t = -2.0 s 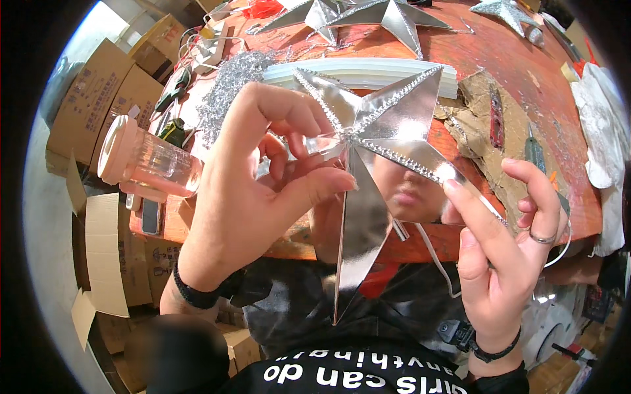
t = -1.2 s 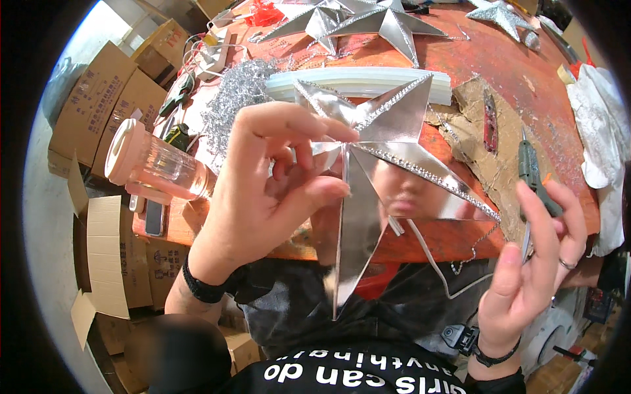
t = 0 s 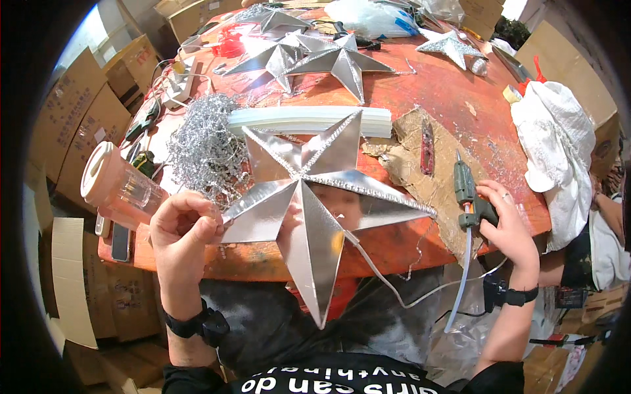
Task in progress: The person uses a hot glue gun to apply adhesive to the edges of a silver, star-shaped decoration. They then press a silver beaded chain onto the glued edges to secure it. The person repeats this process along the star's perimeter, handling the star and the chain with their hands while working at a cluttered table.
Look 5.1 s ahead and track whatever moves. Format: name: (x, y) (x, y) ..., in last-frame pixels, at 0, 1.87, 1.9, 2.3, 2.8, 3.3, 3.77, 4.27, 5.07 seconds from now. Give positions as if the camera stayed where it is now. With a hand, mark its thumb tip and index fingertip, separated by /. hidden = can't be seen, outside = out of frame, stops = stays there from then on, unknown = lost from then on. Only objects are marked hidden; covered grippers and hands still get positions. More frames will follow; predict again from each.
dark green hot glue gun: (468, 195) (396, 211) (398, 213) (400, 248) (405, 272) (405, 295) (410, 325) (407, 333) (412, 351)
left hand: (212, 218)/(203, 206) (172, 178)/(173, 181) (172, 178)/(173, 181) (180, 178)/(173, 174) (184, 173)/(178, 150) (160, 170)/(165, 146) (168, 170)/(173, 150) (181, 166)/(184, 150) (188, 164)/(190, 147)
right hand: (486, 224)/(481, 193) (397, 239)/(420, 204) (398, 235)/(421, 205) (419, 256)/(429, 236) (423, 261)/(426, 248) (434, 283)/(430, 264) (426, 312)/(434, 290) (436, 322)/(429, 294) (439, 339)/(436, 313)

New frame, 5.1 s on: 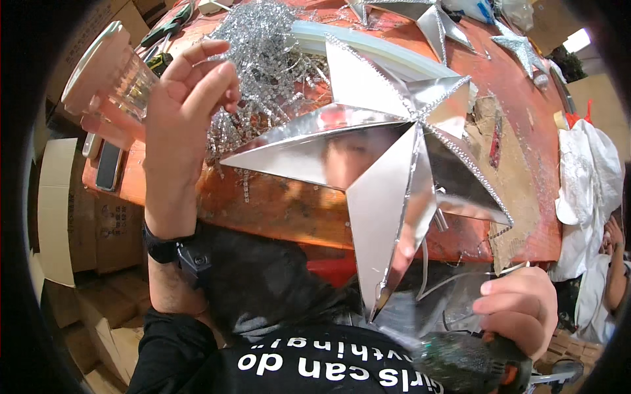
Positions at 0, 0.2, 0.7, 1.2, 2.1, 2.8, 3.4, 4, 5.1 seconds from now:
large shiny silver star: (401, 136) (401, 136) (401, 136) (412, 136) (418, 134) stops
dark green hot glue gun: (468, 362) (563, 266) (526, 204) stops
left hand: (234, 59)/(241, 41) (255, 74)/(249, 46) (232, 66)/(250, 47) (262, 83)/(251, 60) (234, 62)/(234, 44) (203, 50)/(212, 79) (250, 75)/(263, 70) (255, 83)/(227, 57) (145, 157)/(129, 142)
right hand: (484, 351)/(495, 325) (539, 321)/(562, 253) (526, 232)/(544, 200) (506, 201)/(521, 173) (279, 300)/(263, 279) (269, 261)/(278, 213) (269, 242)/(266, 197) (271, 232)/(275, 192) (306, 297)/(300, 259)

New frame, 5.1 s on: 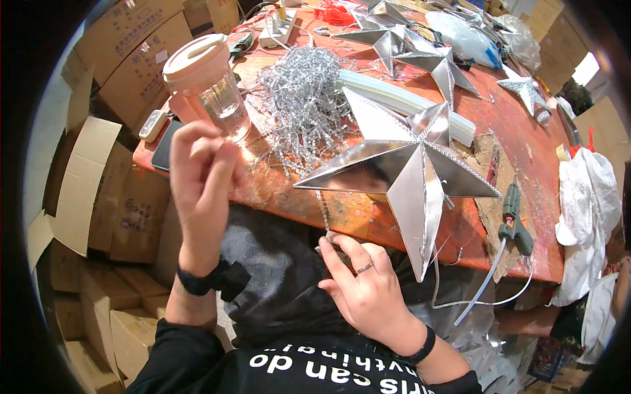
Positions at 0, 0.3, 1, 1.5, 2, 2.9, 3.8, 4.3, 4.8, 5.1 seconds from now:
silver beaded chain strip: (323, 212) (314, 212) (309, 206) (293, 241) (314, 296) (520, 337) (424, 320) (431, 266) (446, 227) (448, 216)
left hand: (228, 144)/(217, 130) (180, 219)/(171, 210) (217, 232)/(215, 227) (280, 263)/(291, 231) (318, 305)/(316, 294) (316, 208)/(316, 173) (396, 323)/(419, 309) (372, 238)/(360, 227) (414, 162)/(391, 169) (421, 153)/(402, 158)
right hand: (325, 283)/(326, 247) (314, 268)/(317, 236) (309, 283)/(319, 240) (314, 354)/(305, 304) outside/(377, 378) (567, 312)/(575, 299) (432, 320)/(445, 264) (472, 292)/(465, 284) (485, 274)/(476, 285) (485, 278)/(475, 295)

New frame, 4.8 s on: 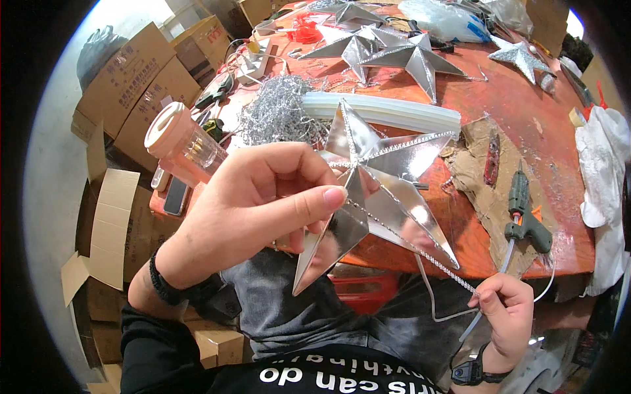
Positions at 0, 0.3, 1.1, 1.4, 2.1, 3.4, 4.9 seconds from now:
silver beaded chain strip: (412, 246) (409, 239) (410, 236) (409, 234) (406, 236) (405, 233) (425, 219)
left hand: (336, 190)/(324, 200) (350, 176)/(338, 184) (354, 169)/(337, 160) (359, 161)/(354, 157) (351, 166)/(344, 159) (353, 160)/(345, 158) (182, 158)/(197, 152)
right hand: (482, 289)/(475, 300) (480, 294)/(475, 311) (471, 298)/(467, 313) (471, 298)/(468, 313) (472, 298)/(469, 314) (468, 301)/(475, 312) (546, 236)/(547, 209)

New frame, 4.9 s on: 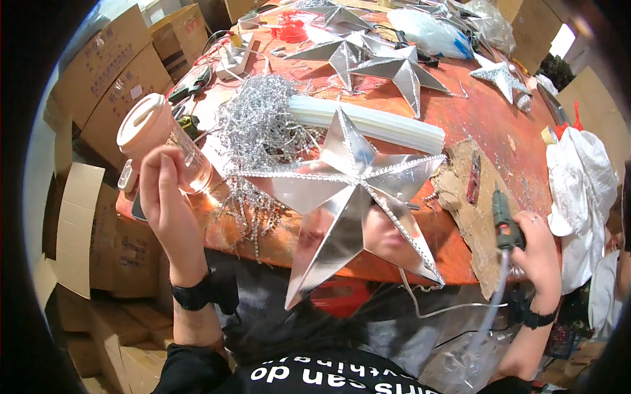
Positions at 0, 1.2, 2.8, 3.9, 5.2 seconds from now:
dark green hot glue gun: (506, 223) (451, 231) (422, 315) (374, 356) (500, 229)
left hand: (160, 159)/(176, 153) (210, 177)/(222, 161) (231, 183)/(201, 158) (220, 177)/(199, 143) (219, 239)/(218, 229)
right hand: (518, 245)/(520, 221) (457, 269)/(459, 239) (441, 316)/(444, 300) (418, 339)/(424, 332) (324, 331)/(312, 323)

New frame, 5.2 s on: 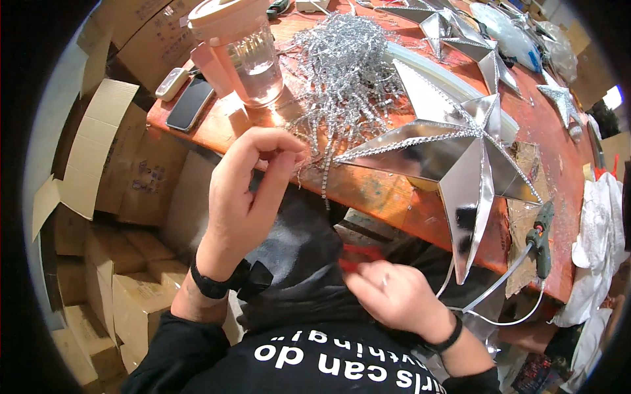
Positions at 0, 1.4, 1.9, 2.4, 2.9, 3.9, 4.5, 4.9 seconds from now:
large shiny silver star: (471, 148) (471, 148) (471, 148) (486, 149) (516, 153) stops
silver beaded chain strip: (326, 172) (386, 278) (399, 350) (513, 306) (516, 298) (494, 213) (492, 211) (487, 216)
left hand: (293, 155)/(296, 143) (377, 299)/(378, 292) (393, 324)/(401, 255) (418, 195)/(428, 173) (499, 310)/(514, 289) (460, 125)/(454, 117) (484, 134)/(472, 127) (472, 141)/(467, 128)
right hand: (365, 292)/(356, 280) (384, 312)/(390, 272) (414, 387)/(409, 380) (525, 340)/(519, 332) (510, 298)/(520, 297) (497, 312)/(504, 292) (498, 310)/(502, 297) (490, 306)/(493, 298)

